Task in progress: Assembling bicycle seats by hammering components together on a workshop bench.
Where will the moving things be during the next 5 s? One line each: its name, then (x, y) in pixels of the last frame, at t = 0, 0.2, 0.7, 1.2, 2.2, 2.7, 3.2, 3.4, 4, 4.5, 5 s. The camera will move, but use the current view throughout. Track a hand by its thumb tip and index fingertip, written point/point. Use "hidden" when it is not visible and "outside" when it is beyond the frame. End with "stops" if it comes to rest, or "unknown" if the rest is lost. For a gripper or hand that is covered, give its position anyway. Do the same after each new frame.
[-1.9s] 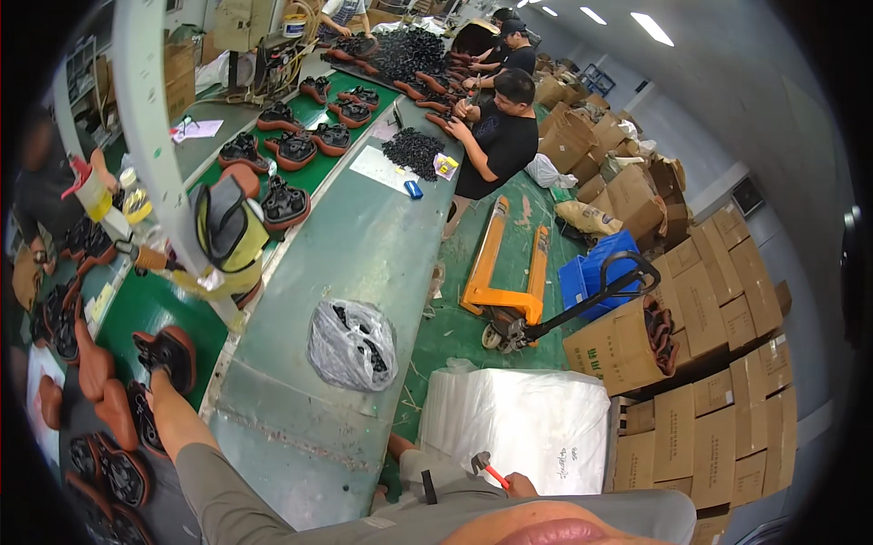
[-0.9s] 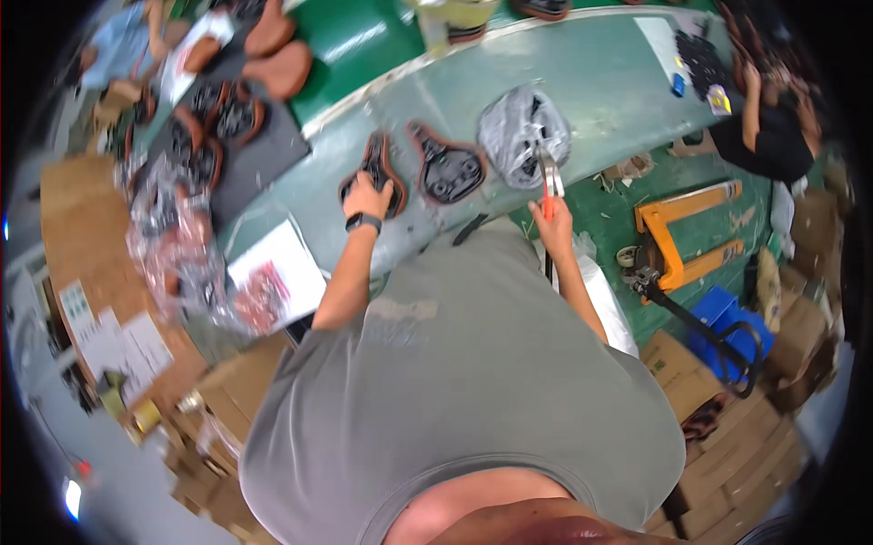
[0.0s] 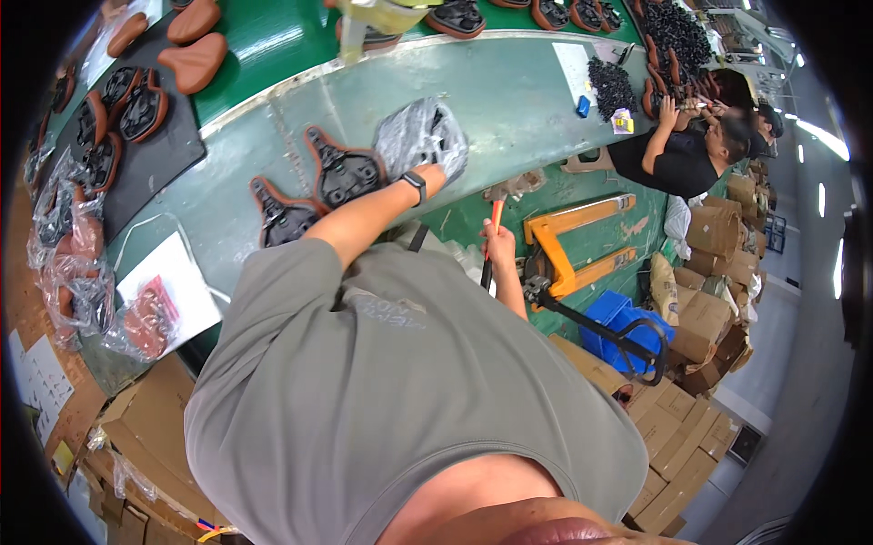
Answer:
claw hammer with orange and black handle: (496, 215) (520, 204) (522, 213) (521, 207) (419, 236) (390, 185) (403, 202) (396, 212) (348, 198) (340, 208) (370, 222)
left hand: (430, 178)/(434, 177) (438, 158)/(439, 153) (447, 131)/(438, 132) (418, 157)/(418, 169) (375, 164)/(376, 178) (356, 190)/(363, 189) (328, 185)/(330, 203) (334, 176)/(331, 195) (333, 174)/(326, 194) (288, 209)/(295, 206) (288, 234)/(296, 234)
right hand: (487, 218)/(484, 232) (509, 210)/(509, 224) (517, 221)/(519, 234) (513, 217)/(514, 229) (413, 252)/(416, 260) (385, 204)/(391, 197) (400, 219)/(403, 227) (393, 230)/(396, 238) (345, 218)/(349, 219) (341, 221)/(351, 219) (369, 240)/(376, 250)

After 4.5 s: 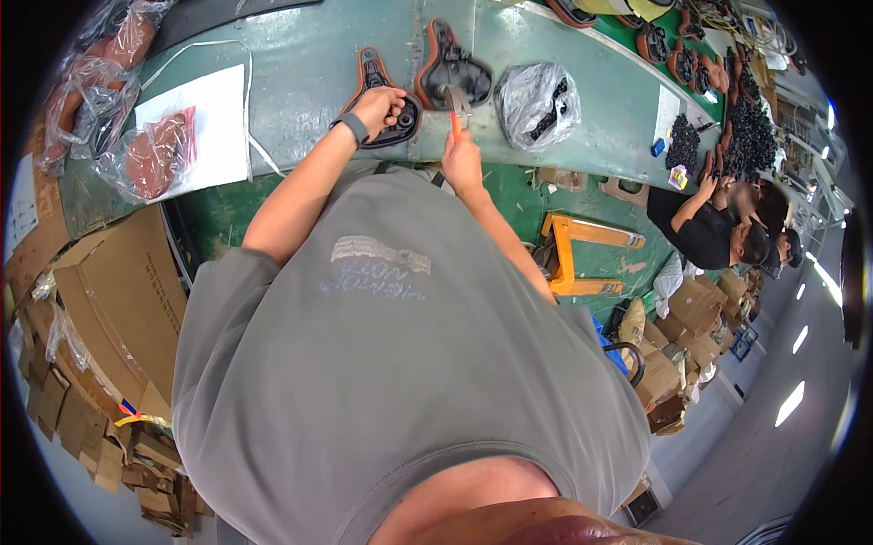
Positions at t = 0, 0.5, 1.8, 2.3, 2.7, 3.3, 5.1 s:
claw hammer with orange and black handle: (456, 120) (478, 147) (453, 139) (461, 131) (449, 139) (395, 123) outside
brown bicycle saddle with black base: (450, 72) (450, 72) (450, 72) (450, 72) (450, 72) (450, 72) outside
brown bicycle saddle with black base: (379, 102) (379, 102) (379, 102) (379, 102) (379, 102) (379, 102) outside
left hand: (396, 96)/(403, 96) (386, 119)/(393, 123) (393, 120)/(399, 114) (344, 141)/(349, 135) (345, 109)/(346, 113) (344, 101)/(336, 101) outside
right hand: (452, 132)/(459, 135) (470, 162)/(467, 176) (440, 156)/(441, 155) (453, 145)/(455, 156) (443, 157)/(445, 170) (394, 142)/(404, 149) outside

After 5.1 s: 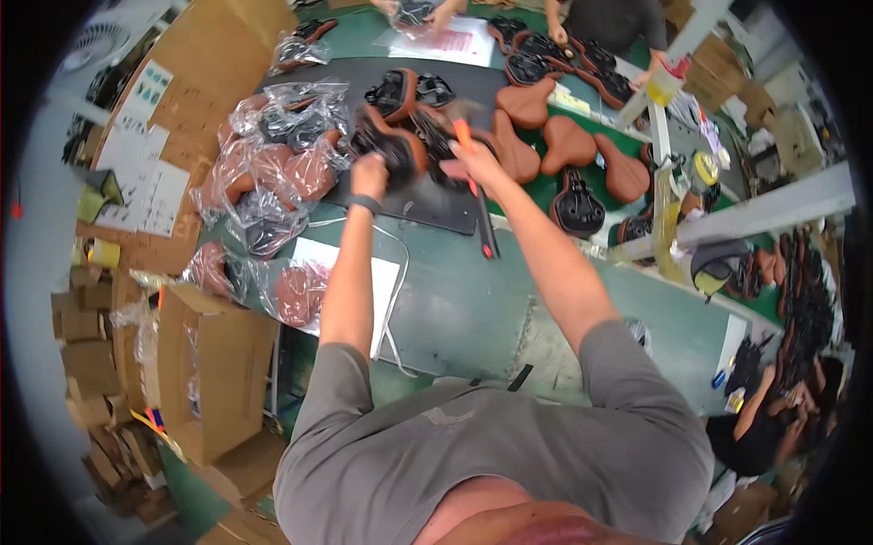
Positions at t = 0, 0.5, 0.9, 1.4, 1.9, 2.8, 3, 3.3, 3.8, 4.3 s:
claw hammer with orange and black handle: (469, 157) (566, 251) (578, 230) (560, 299) (550, 345) (562, 451) (560, 451) (561, 445) (575, 399) (568, 386)
brown bicycle saddle with black base: (577, 207) (577, 207) (585, 215) (567, 289) (542, 337) (547, 326) stops
brown bicycle saddle with black base: (514, 151) (514, 151) (527, 160) (493, 179) (480, 315) stops
left hand: (385, 156)/(385, 167) (497, 226)/(490, 219) (519, 195)/(527, 153) (499, 192)/(487, 193) (476, 349)/(474, 358) (561, 357)/(566, 346) (563, 359)/(565, 354) (561, 359)/(560, 359) (560, 355)/(563, 352) (520, 362)/(524, 359)
right hand: (452, 144)/(448, 147) (557, 249)/(559, 249) (571, 230)/(574, 229) (557, 305)/(561, 304) (543, 352)/(541, 353) (554, 450)/(546, 454) (552, 452)/(544, 455) (552, 448)/(545, 452) (568, 412)/(567, 410) (561, 392)/(564, 396)

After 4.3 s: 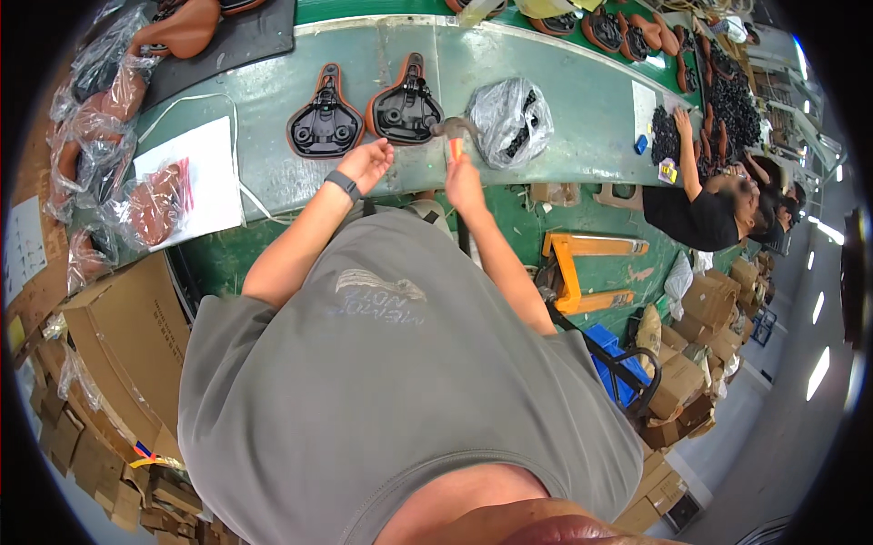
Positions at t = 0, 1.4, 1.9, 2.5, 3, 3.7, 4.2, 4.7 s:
claw hammer with orange and black handle: (456, 147) (435, 101) (465, 133) (572, 211) (580, 185) (560, 163) (454, 164) (416, 187)
handful of small black plastic parts: hidden hidden hidden (521, 102) (528, 95) (433, 108) (316, 141) (320, 146)
left hand: (385, 143)/(388, 138) (373, 98)/(380, 91) (372, 110)/(374, 103) (532, 126)/(530, 121) (538, 111)/(535, 109) (413, 91)/(408, 104) (318, 129)/(313, 134) (319, 137)/(330, 129)
right hand: (451, 156)/(457, 161) (423, 115)/(426, 103) (461, 146)/(463, 148) (566, 214)/(558, 221) (576, 188)/(570, 196) (554, 168)/(547, 172) (452, 175)/(448, 180) (411, 197)/(413, 204)

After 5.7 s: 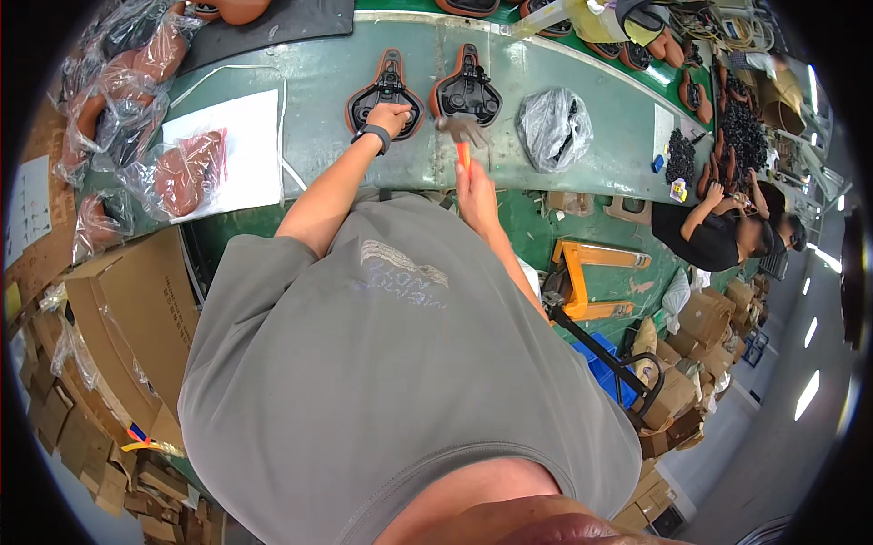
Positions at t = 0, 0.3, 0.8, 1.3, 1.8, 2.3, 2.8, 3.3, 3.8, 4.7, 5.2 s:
claw hammer with orange and black handle: (464, 153) (448, 125) (459, 142) (426, 88) (410, 108) (479, 86) outside outside (431, 18) (523, 190) (514, 227)
brown bicycle saddle with black base: (465, 93) (465, 93) (465, 93) (465, 93) (465, 93) (448, 84) outside outside stops
brown bicycle saddle with black base: (383, 101) (383, 101) (383, 101) (383, 101) (383, 101) (379, 84) outside outside outside hidden hidden
brown bicycle saddle with black base: hidden hidden outside outside outside outside outside outside outside (457, 100) (457, 100)
brown bicycle saddle with black base: hidden hidden hidden hidden hidden outside outside outside outside (367, 107) (367, 107)
left hand: (407, 112)/(408, 105) (387, 116)/(388, 106) (351, 105)/(355, 97) (364, 94)/(366, 87) (325, 125)/(331, 120) (379, 80)/(376, 92) outside outside (339, 1)/(330, 11) (472, 127)/(464, 133) (489, 132)/(476, 128)
right hand: (460, 166)/(463, 165) (439, 137)/(446, 133) (456, 152)/(461, 161) (418, 102)/(421, 99) (408, 124)/(419, 127) (465, 68)/(463, 73) outside outside (430, 20)/(433, 16) (512, 186)/(509, 196) (503, 222)/(498, 230)

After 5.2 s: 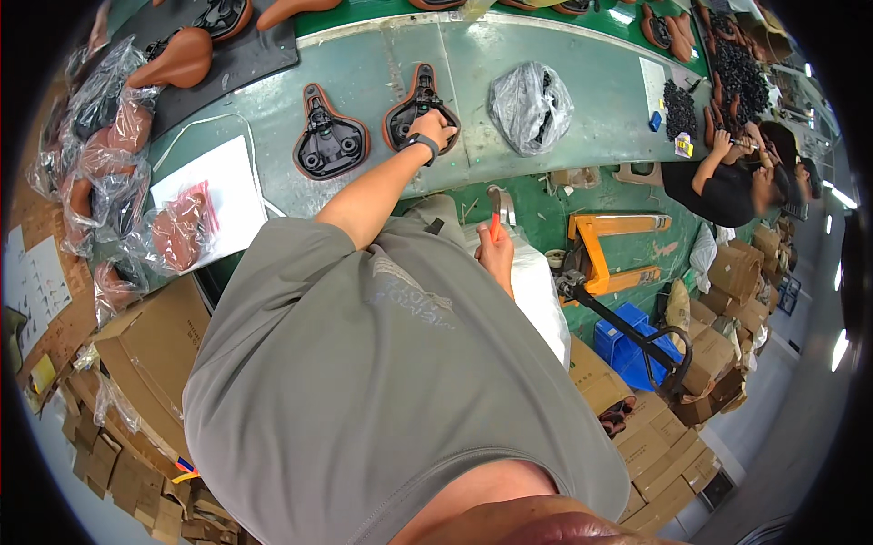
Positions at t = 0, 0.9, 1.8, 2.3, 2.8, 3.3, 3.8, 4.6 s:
claw hammer with orange and black handle: (496, 225) (455, 156) (454, 141) (435, 90) (431, 124) (419, 158) (386, 130) (408, 162)
left hand: (455, 129)/(442, 127) (387, 132)/(397, 126) (401, 102)/(400, 99) (391, 100)/(395, 98) (303, 144)/(310, 139) (352, 130)/(358, 126) (346, 137)/(350, 124) (304, 138)/(305, 131)
right hand: (483, 222)/(481, 231) (461, 162)/(467, 164) (448, 154)/(447, 162) (419, 102)/(419, 96) (426, 134)/(433, 141) (417, 169)/(424, 175) (369, 144)/(371, 136) (408, 174)/(419, 181)

